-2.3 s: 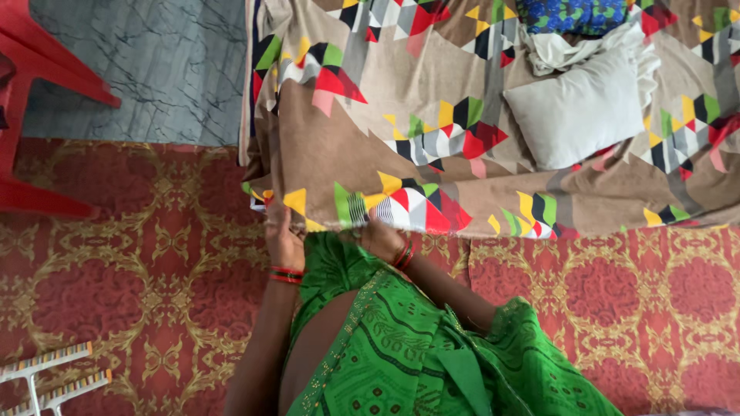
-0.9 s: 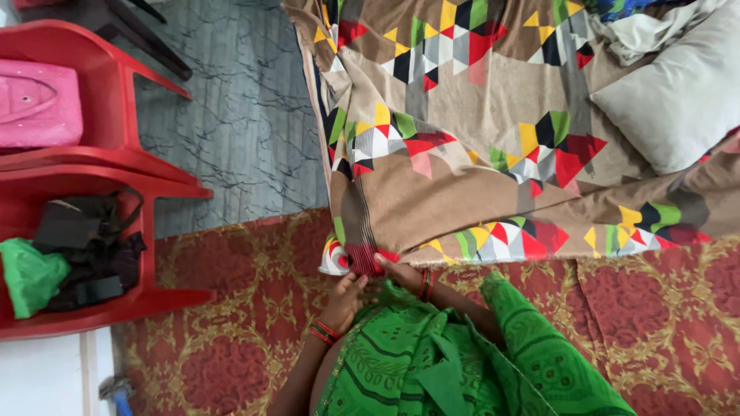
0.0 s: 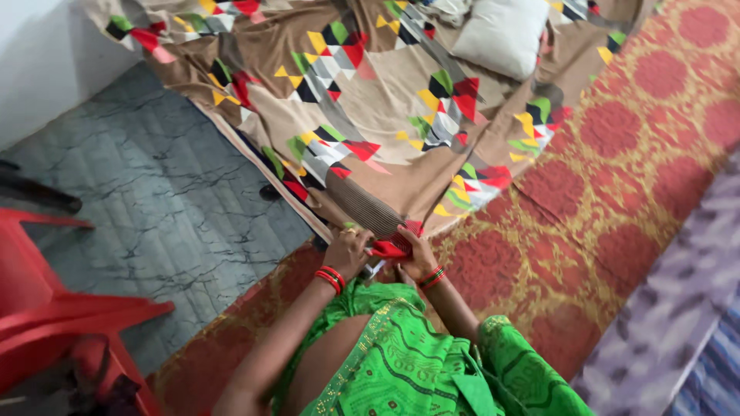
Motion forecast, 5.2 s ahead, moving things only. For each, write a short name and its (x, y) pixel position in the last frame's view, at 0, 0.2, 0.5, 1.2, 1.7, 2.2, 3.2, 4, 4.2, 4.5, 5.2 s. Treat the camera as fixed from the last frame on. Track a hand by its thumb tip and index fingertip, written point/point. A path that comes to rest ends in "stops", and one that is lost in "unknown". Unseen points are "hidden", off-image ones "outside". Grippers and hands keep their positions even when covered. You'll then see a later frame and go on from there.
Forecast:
brown bedsheet with colorful geometric pattern: (370, 87) (353, 79) (327, 55) (293, 23) outside outside outside outside outside outside (306, 12)
left hand: (371, 250)/(371, 236) (364, 239)/(368, 228) (368, 239)/(366, 235) (288, 154)/(300, 142) (293, 129)/(295, 128) (300, 99)/(301, 98) (289, 109)/(294, 109) (290, 97)/(294, 96) (283, 98)/(288, 84) (278, 104)/(280, 99) (300, 68)/(302, 62)
right hand: (403, 228)/(392, 231) (404, 222)/(394, 225) (378, 225)/(359, 232) (346, 202)/(342, 198) (350, 166)/(356, 160) (399, 189)/(396, 184) (364, 186)/(359, 191) (363, 146)/(359, 148) (365, 141)/(359, 141) (364, 131)/(357, 133) (434, 122)/(420, 125)

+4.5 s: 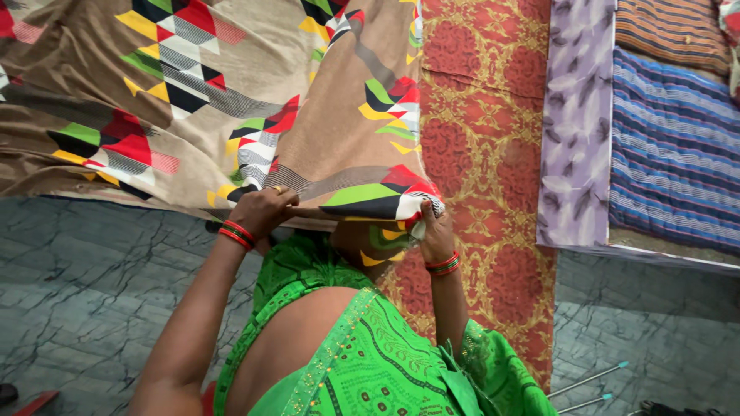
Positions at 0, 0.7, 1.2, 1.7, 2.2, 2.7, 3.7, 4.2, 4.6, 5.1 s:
brown bedsheet with colorful geometric pattern: (220, 87) (249, 81) (254, 84) (256, 102) (253, 104) (252, 112) (280, 148) (233, 144) (205, 114) (244, 109)
left hand: (296, 210)/(293, 203) (281, 150)/(278, 142) (288, 131)/(290, 124) (293, 195)/(295, 192) (298, 210)/(301, 207) (294, 213)/(296, 205) (338, 225)/(352, 215) (354, 240)/(355, 232) (351, 252)/(351, 248) (363, 243)/(358, 241)
right hand: (427, 200)/(412, 200) (460, 133)/(442, 139) (461, 128)/(451, 132) (423, 212)/(421, 216) (417, 218)/(412, 221) (432, 212)/(431, 213) (429, 284)/(430, 277) (394, 220)/(378, 231) (369, 198)/(368, 214) (358, 179)/(353, 186)

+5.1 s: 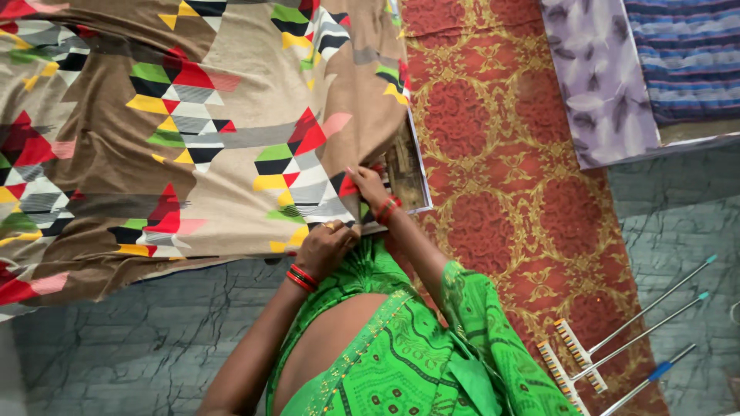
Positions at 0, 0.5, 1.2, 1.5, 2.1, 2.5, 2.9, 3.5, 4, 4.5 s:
brown bedsheet with colorful geometric pattern: (208, 127) (269, 176) (278, 171) (283, 176) (249, 172) (241, 165) (246, 172) (245, 176) (232, 170) (243, 158)
left hand: (355, 239)/(350, 238) (378, 214)/(377, 207) (384, 238)/(383, 224) (334, 241)/(327, 239) (309, 211)/(314, 220) (335, 242)/(337, 252) (356, 246)/(359, 254) (331, 244)/(338, 242) (287, 230)/(293, 233) (306, 238)/(313, 241)
right hand: (350, 170)/(347, 178) (423, 136)/(413, 130) (430, 222)/(420, 215) (442, 225)/(438, 219) (466, 211)/(464, 205) (478, 210)/(479, 203) (388, 263)/(381, 276) (387, 238)/(387, 244) (391, 215)/(390, 222) (335, 245)/(318, 265)

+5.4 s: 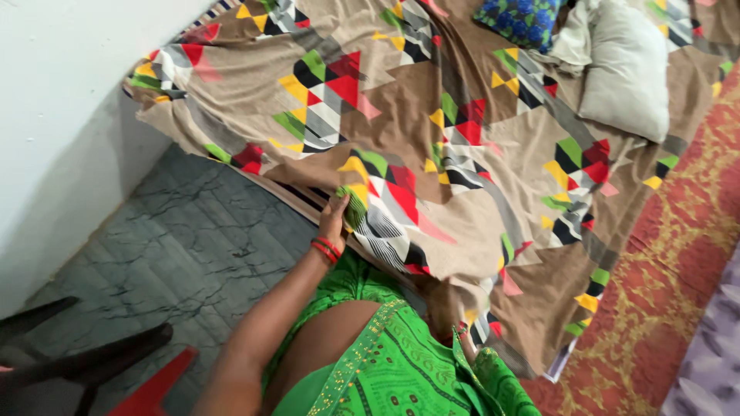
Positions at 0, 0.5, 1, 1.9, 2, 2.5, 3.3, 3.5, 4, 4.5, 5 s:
brown bedsheet with colorful geometric pattern: (439, 133) (448, 127) (414, 130) (473, 140) (470, 133) (485, 134) (498, 159) (498, 151) (502, 132) (506, 122) (504, 129)
left hand: (344, 198)/(347, 193) (331, 214)/(343, 218) (262, 161)/(257, 171) (335, 183)/(340, 180) (341, 186)/(348, 179) (309, 185)/(317, 173) (291, 171)/(303, 162) (288, 172)/(301, 162) (321, 147)/(312, 170) (373, 135)/(381, 147) (309, 107)/(305, 111)
right hand: (432, 271)/(405, 269) (388, 228)/(376, 224) (392, 250)/(377, 240) (340, 213)/(369, 185) (332, 200)/(355, 168) (336, 191)/(337, 190) (304, 190)/(316, 153) (304, 190)/(308, 186) (342, 192)/(347, 178) (368, 204)/(375, 189) (365, 166)/(366, 159)

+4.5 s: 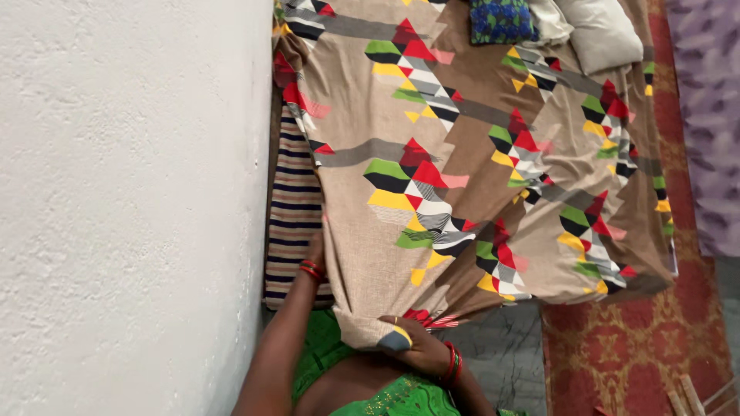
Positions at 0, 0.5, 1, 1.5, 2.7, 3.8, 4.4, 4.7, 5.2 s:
brown bedsheet with colorful geometric pattern: (480, 133) (478, 138) (470, 144) (456, 156) (395, 190) (392, 203) (392, 212) (405, 221) (415, 204)
left hand: (330, 219)/(346, 222) (238, 245)/(236, 249) (229, 253)/(215, 254) (265, 280)/(236, 264) (258, 285)/(259, 265) (278, 253)/(276, 243) (286, 227)/(278, 213) (282, 223)/(267, 222) (259, 190)/(247, 191)
right hand: (388, 350)/(382, 318) (353, 294)/(347, 281) (319, 274)/(314, 259) (301, 313)/(303, 279) (353, 335)/(347, 314) (351, 272)/(354, 257) (360, 251)/(362, 235) (411, 236)/(409, 229) (393, 248)/(394, 234)

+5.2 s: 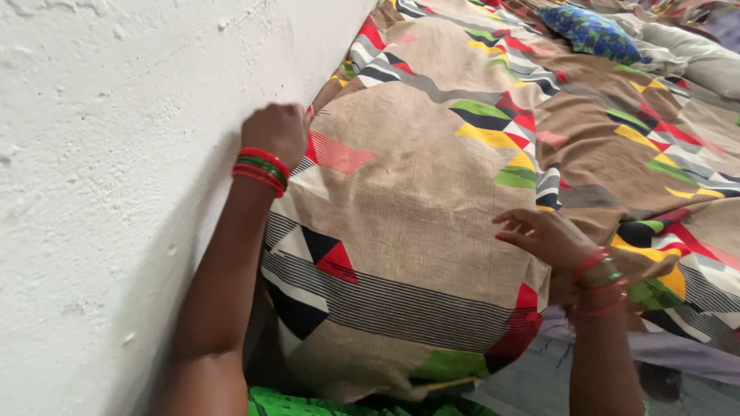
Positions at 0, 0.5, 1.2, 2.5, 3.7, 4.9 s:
brown bedsheet with colorful geometric pattern: (532, 144) (508, 140) (508, 148) (539, 125) (504, 144) (484, 164)
left hand: (311, 115)/(296, 128) (296, 162)/(279, 145) (305, 80)/(313, 81) (255, 125)/(259, 129) (264, 158)/(255, 147) (320, 149)/(298, 136)
right hand: (498, 240)/(496, 225) (492, 211)/(496, 209) (502, 202)/(507, 200) (582, 204)/(578, 197) (387, 238)/(363, 215) (372, 236)/(353, 222)

